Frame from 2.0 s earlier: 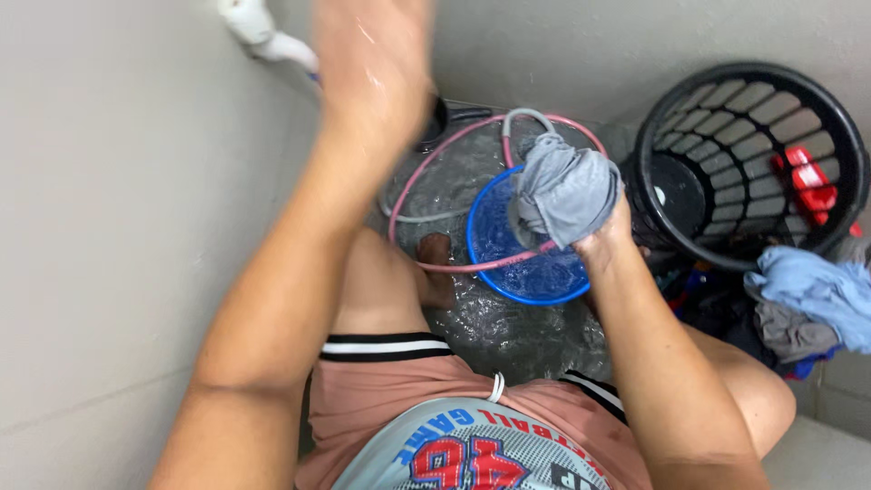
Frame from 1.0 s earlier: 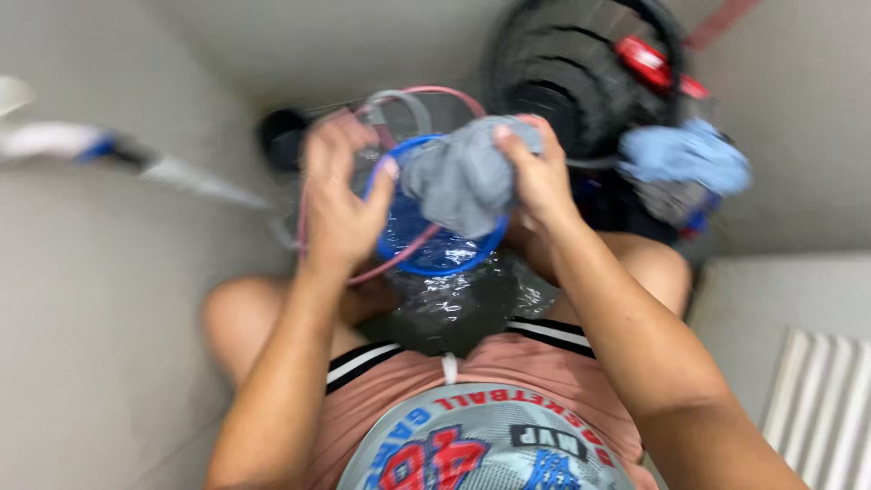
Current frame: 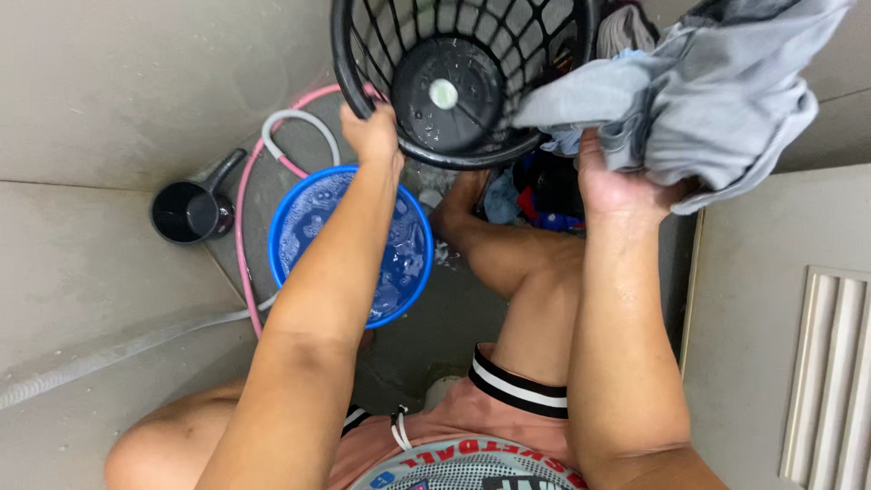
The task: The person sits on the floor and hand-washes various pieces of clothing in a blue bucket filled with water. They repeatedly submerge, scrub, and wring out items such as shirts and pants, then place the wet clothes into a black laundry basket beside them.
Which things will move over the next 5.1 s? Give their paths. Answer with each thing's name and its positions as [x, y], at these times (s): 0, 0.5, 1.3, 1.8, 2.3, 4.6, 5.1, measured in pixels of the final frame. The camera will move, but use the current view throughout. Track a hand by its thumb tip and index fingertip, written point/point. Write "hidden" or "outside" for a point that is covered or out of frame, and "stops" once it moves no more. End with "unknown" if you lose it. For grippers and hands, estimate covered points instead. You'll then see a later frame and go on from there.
black laundry basket: [460, 68] [450, 80] [429, 70] [488, 75] [440, 80] [454, 56] [454, 53]
light gray shirt: [708, 98] [684, 108] [677, 116] [686, 111] [683, 112] [487, 106] [487, 106]
light blue garment: [565, 139] [565, 139] [565, 139] [565, 139] [565, 139] [565, 139] [709, 158]
left hand: [390, 106]/[370, 86] [389, 100]/[364, 72] [475, 148]/[473, 141] [516, 162]/[511, 169] [481, 149]/[480, 128] [423, 134]/[364, 104] [421, 134]/[380, 97]
right hand: [689, 139]/[658, 95] [696, 145]/[658, 89] [696, 145]/[664, 89] [703, 150]/[670, 93] [714, 140]/[673, 93] unknown

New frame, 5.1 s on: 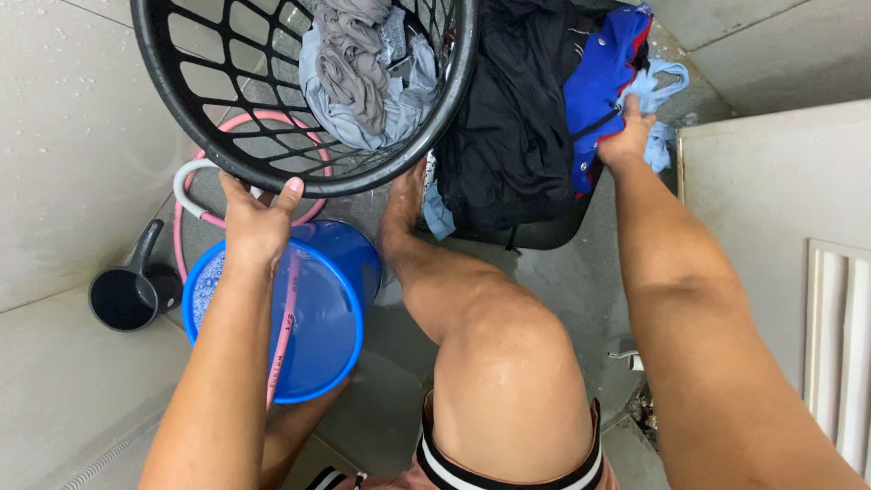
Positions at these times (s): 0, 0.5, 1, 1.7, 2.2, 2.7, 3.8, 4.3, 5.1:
black laundry basket: [306, 75] [314, 76] [317, 72] [326, 75] [330, 76] [315, 95] [292, 119] stops
light blue garment: [653, 116] [741, 108] [259, 104] [314, 115] [314, 115] hidden hidden hidden hidden
black garment with white stripes: [510, 122] [510, 122] [510, 122] [516, 130] [541, 150] [290, 120] [216, 70] stops
blue and red jersey: [603, 84] [603, 84] [603, 84] [603, 84] [603, 84] [603, 84] [476, 166] [247, 182] [174, 176]
dark navy garment: hidden hidden hidden hidden hidden hidden hidden [427, 203] [367, 258]
large black garment: hidden hidden hidden hidden hidden [520, 125] [520, 125] [520, 125] [581, 75]
left hand: [298, 184]/[240, 153] [297, 172]/[227, 148] [314, 187]/[238, 182] [319, 191]/[244, 187] [328, 187]/[252, 185] [340, 221]/[274, 214] [362, 175]/[351, 157] [253, 228]/[230, 186] [293, 272]/[229, 242]
right hand: [594, 123]/[621, 98] [814, 55]/[869, 9] [488, 71]/outside [529, 157]/[548, 98] [611, 115]/outside [330, 159]/[325, 80] [524, 207]/[529, 113] [317, 197]/[305, 154] [543, 137]/[563, 82]

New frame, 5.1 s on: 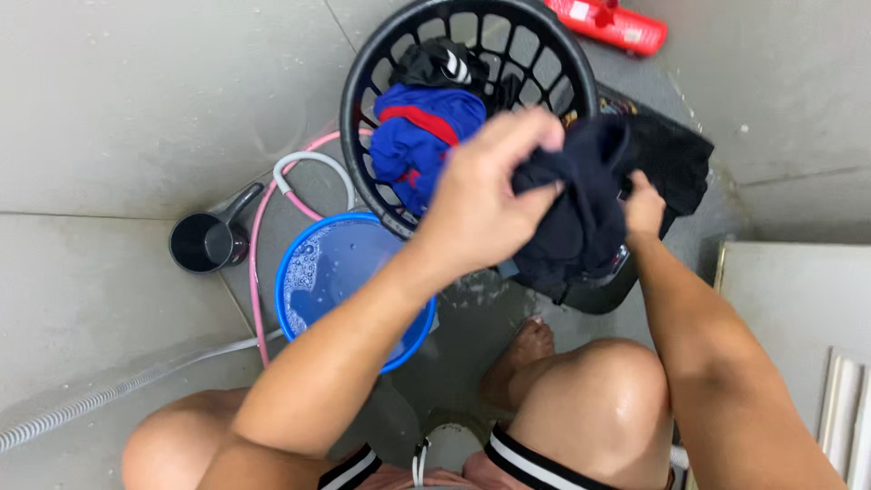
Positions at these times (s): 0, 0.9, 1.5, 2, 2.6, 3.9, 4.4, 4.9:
large black garment: [660, 161] [465, 128] [467, 111] [509, 73] stops
black shorts and red shirt bundle: hidden [574, 222] [574, 222] [600, 172] [499, 120] [376, 111] stops
blue, orange and gray clothes bundle: hidden hidden hidden [531, 233] [531, 233] [579, 225] [668, 116] [521, 100]
mustard yellow garment: hidden hidden hidden [584, 187] [584, 187] [584, 187] [612, 183] [420, 138]
left hand: [550, 188]/[547, 147] [437, 159]/[415, 107] [481, 224]/[500, 201] [476, 215]/[481, 181] [427, 143]/[408, 101] [481, 223]/[477, 182] [595, 209]/[562, 120] [450, 126]/[431, 67]
right hand: [611, 201]/[639, 165] [526, 78]/[544, 35] [542, 217]/[603, 159] [596, 198]/[634, 171] [533, 159]/[578, 86] [576, 225]/[600, 195] [746, 159]/[806, 83] [505, 149]/[510, 86]

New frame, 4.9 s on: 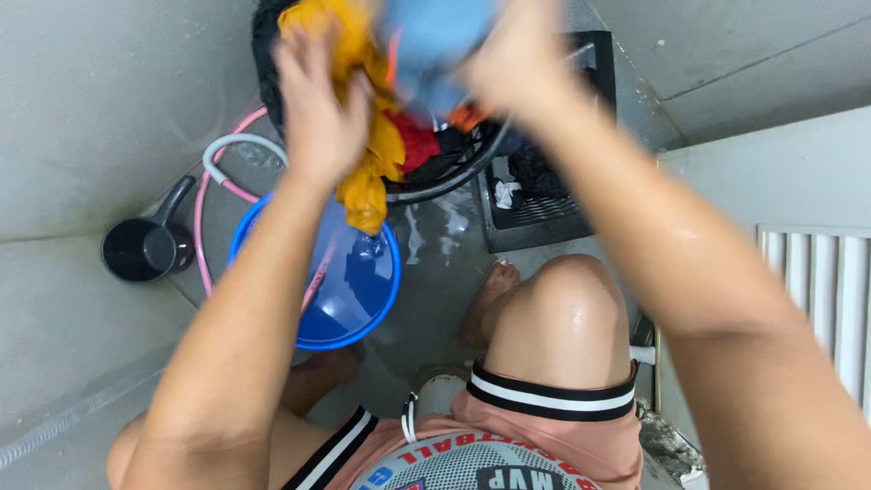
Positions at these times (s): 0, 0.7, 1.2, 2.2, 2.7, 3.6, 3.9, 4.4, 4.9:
blue, orange and gray clothes bundle: [435, 54] [426, 145] stops
mustard yellow garment: [354, 116] [359, 110] [359, 110] [359, 110] [350, 173] [347, 150] stops
maroon patterned garment: [516, 41] [516, 41] [535, 89] [393, 51] [385, 87] stops
small white sock: [506, 193] [506, 193] [506, 193] [506, 193] [506, 193] [605, 129] [486, 105] [464, 128] [464, 128]
left hand: [370, 95]/[334, 34] [403, 180]/[382, 147] [401, 180]/[376, 169] [413, 174]/[381, 148] [351, 193]/[352, 161] [381, 152]/[378, 82] [295, 227]/[281, 202] [336, 311]/[339, 279] [335, 296]/[338, 292]
right hand: [427, 107]/[414, 39] [507, 118]/[549, 86] [539, 138]/[550, 121] [465, 96]/[443, 37] [550, 192]/[540, 186] [629, 140]/[655, 137] [502, 157]/[503, 126] [381, 294]/[378, 272] [341, 298]/[335, 280]

